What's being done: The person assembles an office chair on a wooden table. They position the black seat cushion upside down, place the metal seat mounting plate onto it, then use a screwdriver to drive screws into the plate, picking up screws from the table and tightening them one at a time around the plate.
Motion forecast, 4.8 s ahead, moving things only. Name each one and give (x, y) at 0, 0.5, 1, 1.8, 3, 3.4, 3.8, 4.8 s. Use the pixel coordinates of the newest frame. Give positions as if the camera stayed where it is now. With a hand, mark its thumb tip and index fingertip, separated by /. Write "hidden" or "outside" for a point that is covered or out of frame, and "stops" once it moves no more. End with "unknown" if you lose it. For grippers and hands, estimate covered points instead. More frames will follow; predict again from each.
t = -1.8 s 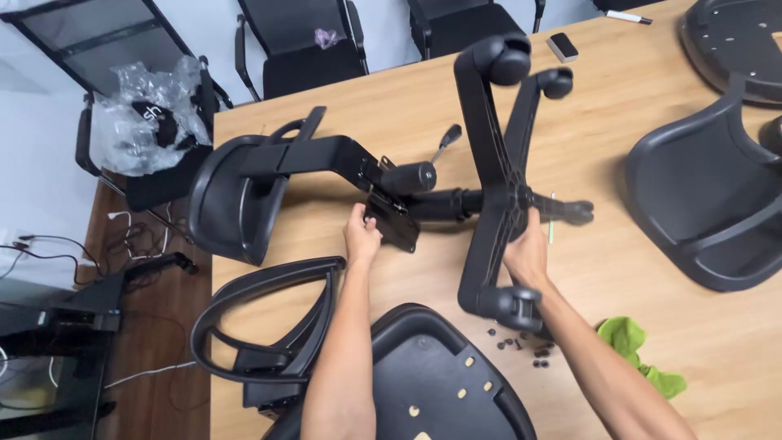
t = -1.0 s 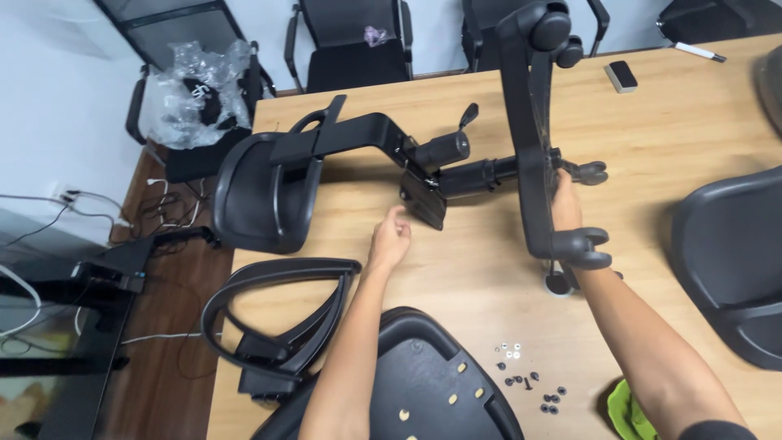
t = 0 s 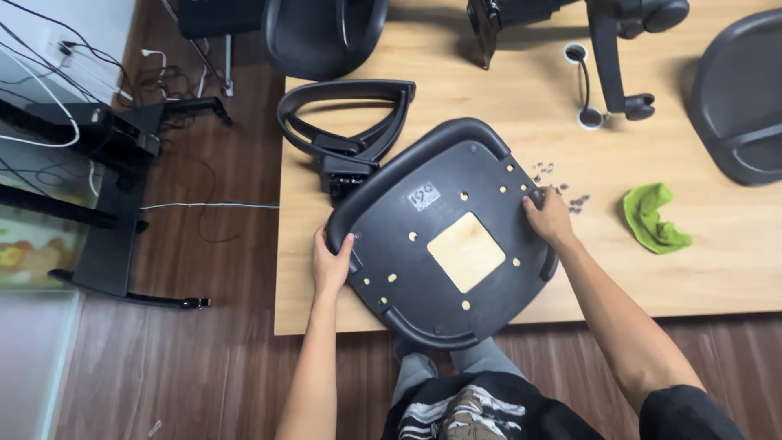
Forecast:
black seat cushion: (444, 236) (453, 233) (448, 245) (468, 269) (463, 269) (449, 264) (443, 264) (442, 258)
orange and blue screwdriver: hidden hidden hidden (381, 180) (350, 203) (422, 200) (465, 197) (477, 206)
left hand: (351, 235)/(325, 222) (361, 219)/(339, 203) (366, 195)/(351, 175) (386, 211)/(372, 191) (353, 218)/(341, 207) (423, 210)/(415, 203) (467, 208)/(462, 193) (478, 227)/(472, 203)
right hand: (524, 199)/(540, 188) (554, 215)/(564, 210) (550, 254)/(553, 266) (566, 278)/(567, 276) (558, 269)/(557, 268) (544, 267)/(541, 265) (535, 268)/(542, 266) (539, 270)/(555, 253)

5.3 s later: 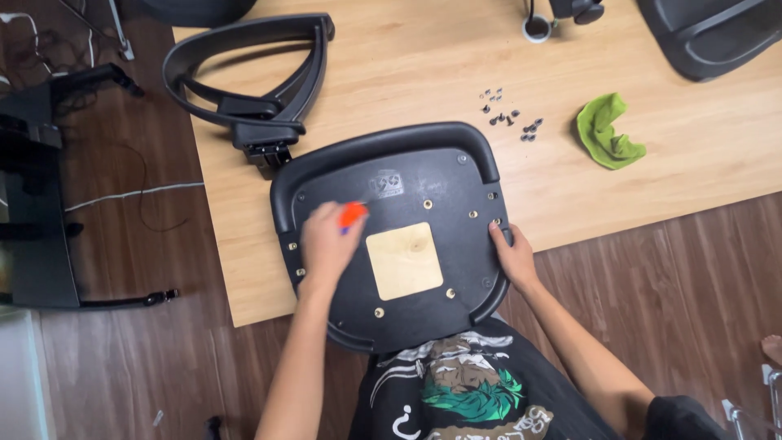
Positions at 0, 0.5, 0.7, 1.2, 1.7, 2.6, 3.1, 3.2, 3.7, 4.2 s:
orange and blue screwdriver: (354, 213) (273, 258) (280, 254) (279, 233) (283, 233) (370, 203) (415, 186) (422, 185) (426, 183) (429, 182)
left hand: (365, 218)/(350, 210) (306, 262)/(287, 268) (311, 257)/(292, 260) (303, 235)/(286, 233) (302, 233)/(293, 244) (386, 209)/(371, 202) (431, 192)/(417, 186) (435, 194)/(420, 186) (440, 185)/(431, 184) (441, 184)/(432, 182)
right hand: (493, 226)/(500, 225) (494, 225)/(498, 224) (498, 221)/(504, 220) (497, 221)/(512, 211) (497, 220)/(513, 209) (488, 219)/(505, 200) (474, 215)/(492, 199) (487, 193)/(498, 180) (484, 130)/(485, 123) (484, 114)/(484, 107)

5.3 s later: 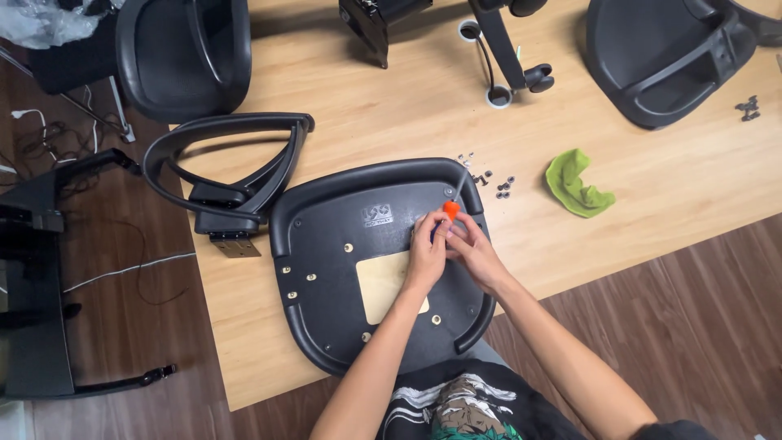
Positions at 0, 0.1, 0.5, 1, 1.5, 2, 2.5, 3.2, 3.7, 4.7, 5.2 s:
orange and blue screwdriver: (451, 210) (457, 216) (491, 203) (490, 182) (480, 180) (472, 183) (472, 181) (479, 179) (473, 169) (472, 175) (466, 177)
left hand: (446, 221)/(446, 217) (448, 222)/(449, 221) (440, 194)/(443, 185) (437, 199)/(441, 192) (433, 202)/(440, 197) (435, 202)/(429, 190) (434, 201)/(427, 192) (436, 203)/(428, 198) (436, 195)/(431, 187) (435, 196)/(430, 189) (438, 201)/(435, 192)
right hand: (449, 230)/(446, 212) (450, 233)/(447, 210) (500, 205)/(507, 191) (504, 183)/(512, 161) (491, 182)/(498, 160) (480, 187)/(488, 163) (481, 179)/(490, 161) (490, 161)/(509, 168) (481, 149)/(504, 159) (478, 154)/(500, 164) (466, 155)/(491, 167)

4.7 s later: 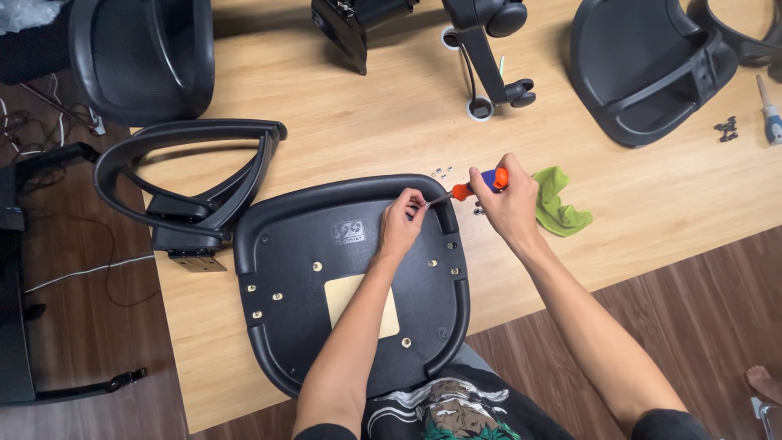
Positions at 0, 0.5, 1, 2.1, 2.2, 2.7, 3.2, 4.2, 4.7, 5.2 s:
orange and blue screwdriver: (464, 191) (459, 193) (453, 195) (448, 199) (446, 201) (447, 201) (445, 200) (436, 204) stops
left hand: (425, 206)/(421, 199) (428, 212)/(426, 203) (425, 210)/(424, 204) (431, 214)/(430, 206) (432, 214)/(430, 206) (432, 217)/(431, 206) (436, 221)/(430, 203) (430, 216)/(429, 207) stops
right hand: (472, 170)/(494, 180) (459, 169)/(485, 184) (450, 177)/(481, 186) (438, 205)/(440, 182) (441, 204)/(447, 187) (438, 186)/(456, 183) (442, 183)/(472, 179) (433, 199)/(450, 176) (434, 193)/(453, 187) (441, 204)/(447, 189)

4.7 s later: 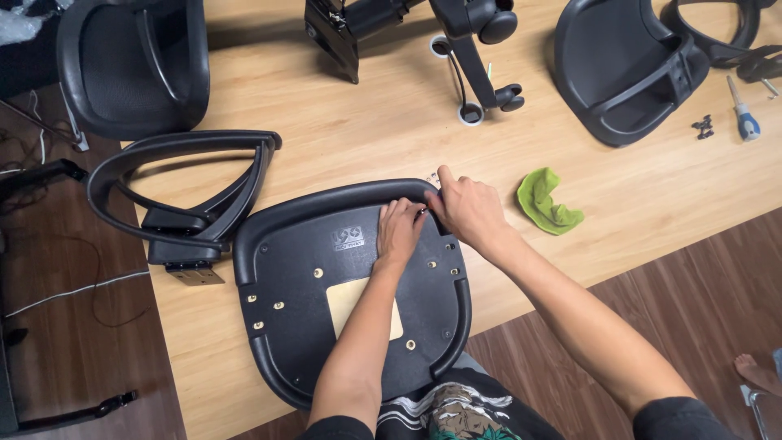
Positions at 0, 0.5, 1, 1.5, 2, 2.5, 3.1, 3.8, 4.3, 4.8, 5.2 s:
right hand: (429, 189)/(447, 182) (436, 200)/(442, 184) (445, 204)/(458, 174) (440, 193)/(448, 175) (440, 199)/(457, 176) (437, 190)/(449, 177) (442, 205)/(442, 178) (435, 198)/(441, 174) (424, 188)/(444, 181) (439, 203)/(445, 179) (427, 184)/(447, 174)

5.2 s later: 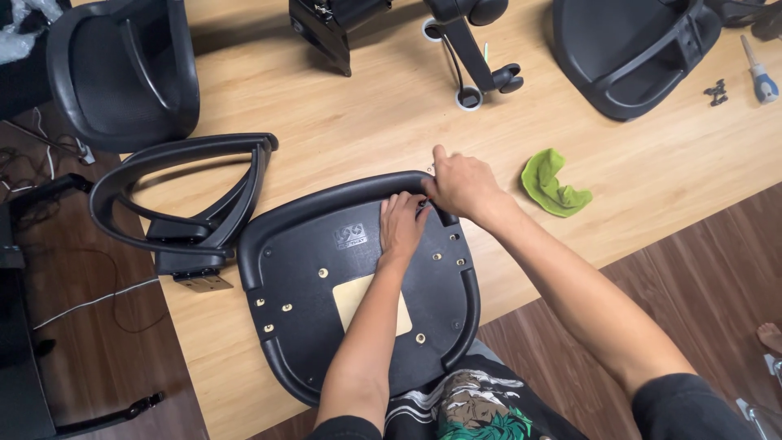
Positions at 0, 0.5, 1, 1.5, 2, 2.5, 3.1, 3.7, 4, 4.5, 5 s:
orange and blue screwdriver: (431, 193) (432, 189) (436, 190) (440, 191) (447, 192) stops
left hand: (430, 208)/(423, 197) (429, 208)/(423, 196) (429, 206)/(422, 197) (428, 208)/(423, 198) (422, 216)/(425, 200) (424, 220)/(428, 202) stops
right hand: (426, 177)/(446, 165) (427, 173)/(438, 164) (442, 189)/(441, 169) (445, 189)/(458, 165) (442, 182)/(457, 172) (450, 191)/(452, 173) (467, 194)/(458, 175) (440, 187)/(458, 167) (464, 204)/(449, 176) (464, 194)/(462, 163) (441, 174)/(458, 163)

